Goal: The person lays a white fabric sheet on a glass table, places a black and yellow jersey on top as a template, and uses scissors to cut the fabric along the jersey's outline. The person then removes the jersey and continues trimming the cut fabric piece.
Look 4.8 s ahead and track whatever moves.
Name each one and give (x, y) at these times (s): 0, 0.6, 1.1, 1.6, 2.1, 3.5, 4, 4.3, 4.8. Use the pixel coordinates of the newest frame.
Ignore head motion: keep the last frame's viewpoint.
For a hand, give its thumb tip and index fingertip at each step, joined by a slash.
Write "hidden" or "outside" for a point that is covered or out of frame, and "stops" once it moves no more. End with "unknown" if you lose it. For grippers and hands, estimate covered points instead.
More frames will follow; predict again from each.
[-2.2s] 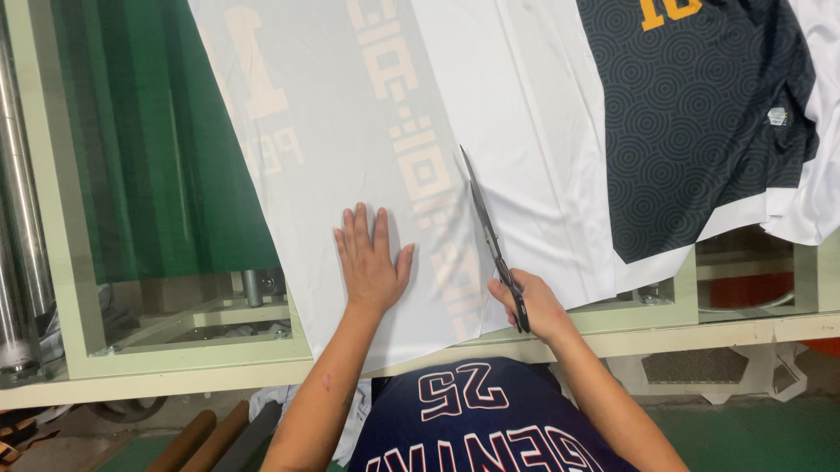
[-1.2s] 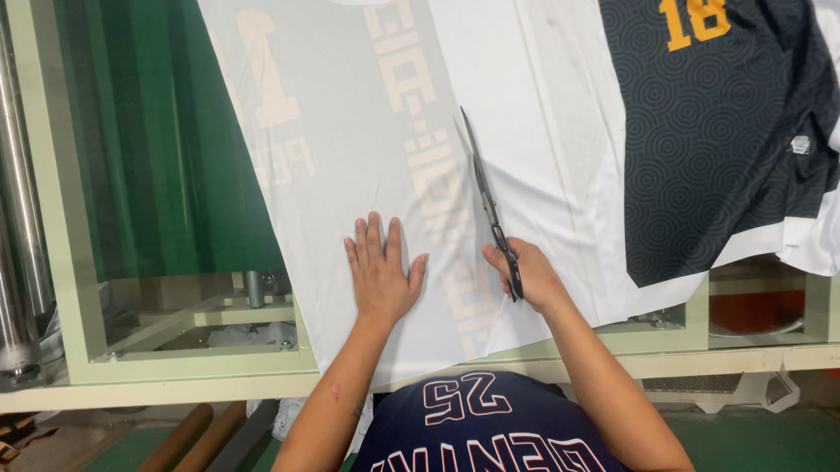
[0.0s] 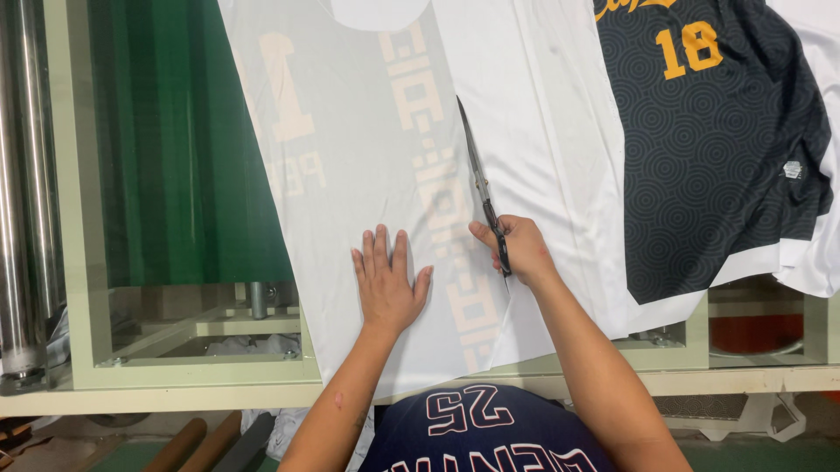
large black scissors: (484, 194) (476, 153) (474, 143) (464, 106) (462, 88) (449, 30) outside outside outside
left hand: (429, 270)/(399, 234) (395, 179)/(361, 145) stops
right hand: (470, 222)/(493, 244) (465, 172)/(486, 202) (465, 163)/(485, 195) (450, 125)/(474, 158) (449, 101)/(471, 138) (431, 34)/(454, 74) outside/(447, 37) outside/(440, 6) outside

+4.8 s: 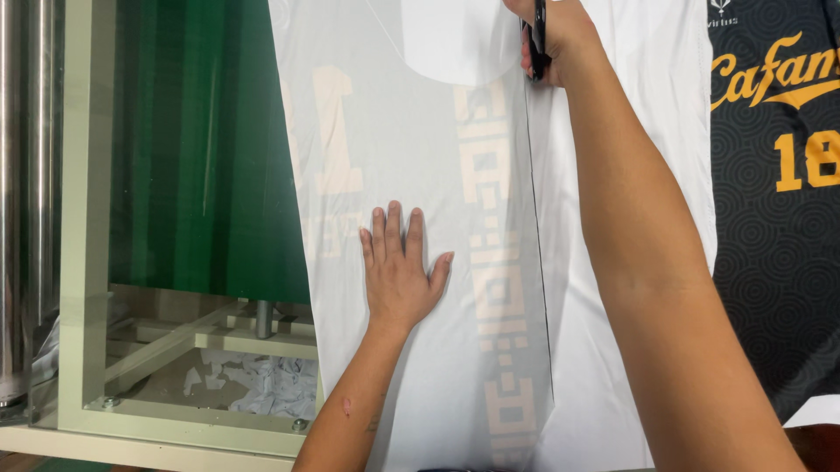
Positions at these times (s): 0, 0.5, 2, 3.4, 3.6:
folded white fabric panel with faint print: (423, 216) (423, 216) (423, 216) (538, 172) (464, 67)
black and yellow jersey print on white fabric: (774, 229) (774, 229) (793, 256) outside outside
left hand: (448, 254)/(413, 213) (448, 257)/(414, 216) (289, 395)/(290, 382) unknown
right hand: outside/(521, 29) outside/(519, 3) (690, 362)/(713, 362) (795, 371)/(819, 371) (794, 333)/(801, 326)

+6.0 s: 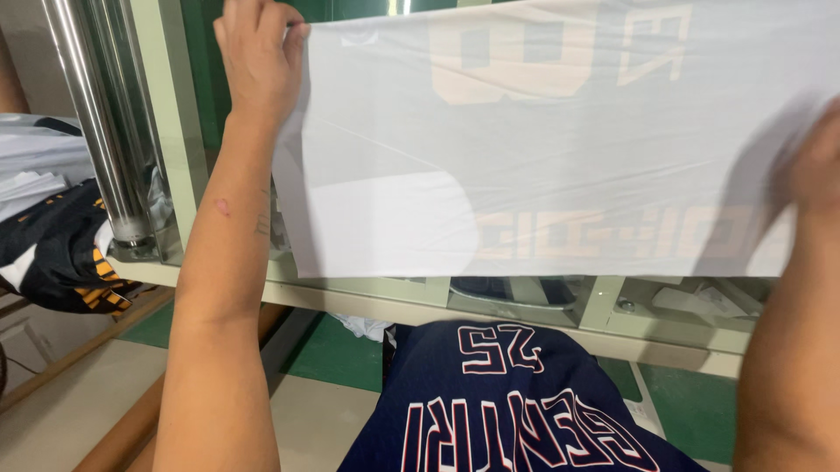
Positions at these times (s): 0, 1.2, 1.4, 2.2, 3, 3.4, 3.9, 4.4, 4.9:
folded white fabric panel with faint print: (564, 144) (529, 180) (508, 187) (501, 172) (494, 189) (518, 189) (564, 163) (552, 145) (536, 133)
left hand: (298, 30)/(293, 30) (301, 260)/(279, 256) (296, 260)/(275, 257) (303, 269)/(296, 272) (296, 264)/(291, 267) (294, 267)/(292, 269) (295, 261)/(295, 264) (288, 258)/(283, 261) (287, 254)/(280, 252)
right hand: (785, 107)/(792, 102) (430, 322)/(423, 305) (378, 333)/(359, 303) (336, 317)/(321, 288) (334, 313)/(308, 275) (360, 305)/(368, 264) (490, 302)/(536, 264) (662, 298)/(726, 273) outside

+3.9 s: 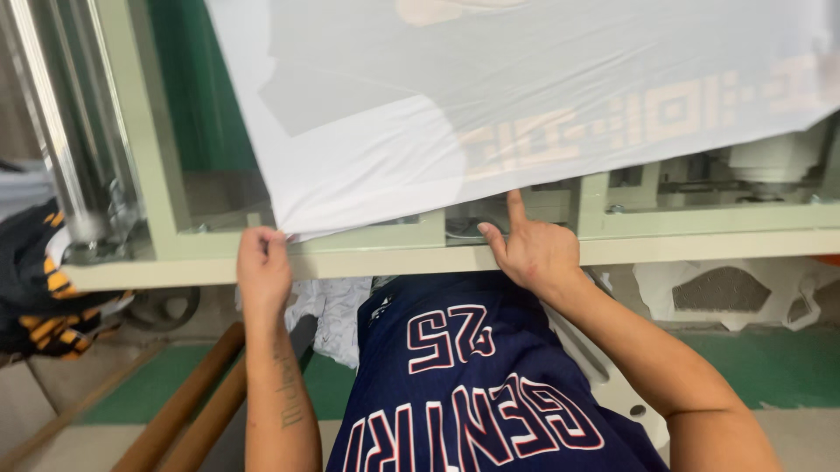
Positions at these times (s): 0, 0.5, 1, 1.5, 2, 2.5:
folded white fabric panel with faint print: (525, 85) (508, 95) (491, 95) (569, 79) (533, 83) (526, 81)
left hand: (279, 233)/(279, 237) (270, 238)/(265, 242) (268, 231)/(260, 231) (279, 226)/(263, 221) (290, 228)/(268, 227) (303, 208)/(266, 197)
right hand: (486, 226)/(521, 184) (643, 186)/(690, 152) (792, 143)/outside (790, 121)/(793, 121) (787, 91)/(761, 95) (795, 87)/(758, 88)

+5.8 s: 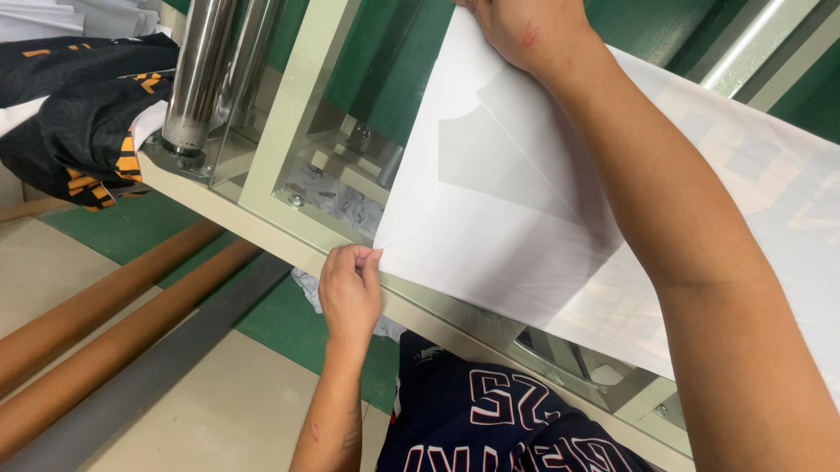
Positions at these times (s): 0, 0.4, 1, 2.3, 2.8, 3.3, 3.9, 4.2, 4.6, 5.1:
large black scissors: hidden hidden hidden outside outside outside (471, 389) (463, 369) (458, 362) (459, 362)
folded white fabric panel with faint print: (604, 210) (610, 219) (668, 224) stops
left hand: (379, 253)/(369, 256) (376, 251)/(364, 250) (437, 247)/(416, 196) (479, 221)/(474, 161) (451, 262)/(433, 214) (444, 247)/(440, 195) (411, 251)/(425, 198) stops

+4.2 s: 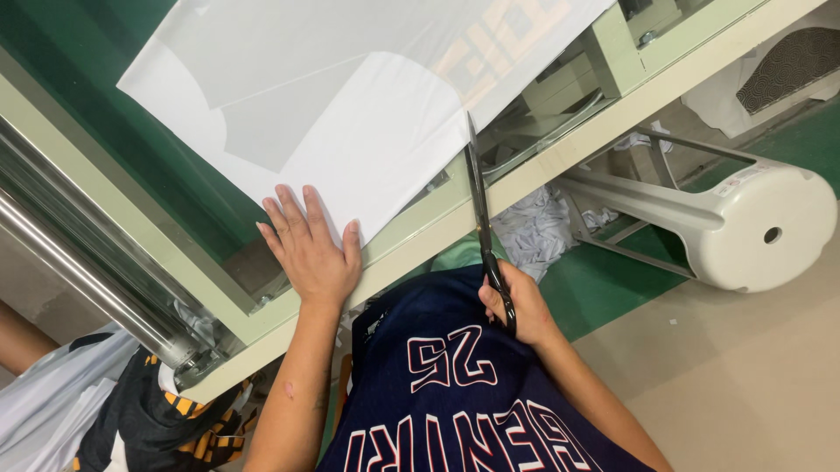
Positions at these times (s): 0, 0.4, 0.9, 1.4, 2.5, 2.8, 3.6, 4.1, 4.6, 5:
large black scissors: (483, 223) (471, 225) (473, 224) (488, 218) (507, 192) (513, 189) (521, 177) (533, 132) stops
left hand: (354, 225)/(305, 188) (355, 226)/(307, 189) (355, 226)/(308, 189) (355, 226)/(308, 189) (409, 171)/(363, 131) (408, 170)/(363, 131) (408, 170)/(362, 132) (421, 138)/(357, 119) stops
right hand: (478, 289)/(487, 290) (460, 281)/(470, 285) (462, 277)/(476, 288) (481, 277)/(497, 288) (519, 256)/(536, 266) (530, 253)/(543, 261) (549, 245)/(571, 245) (582, 194)/(609, 184) (573, 195)/(606, 186) (578, 186)/(609, 180)

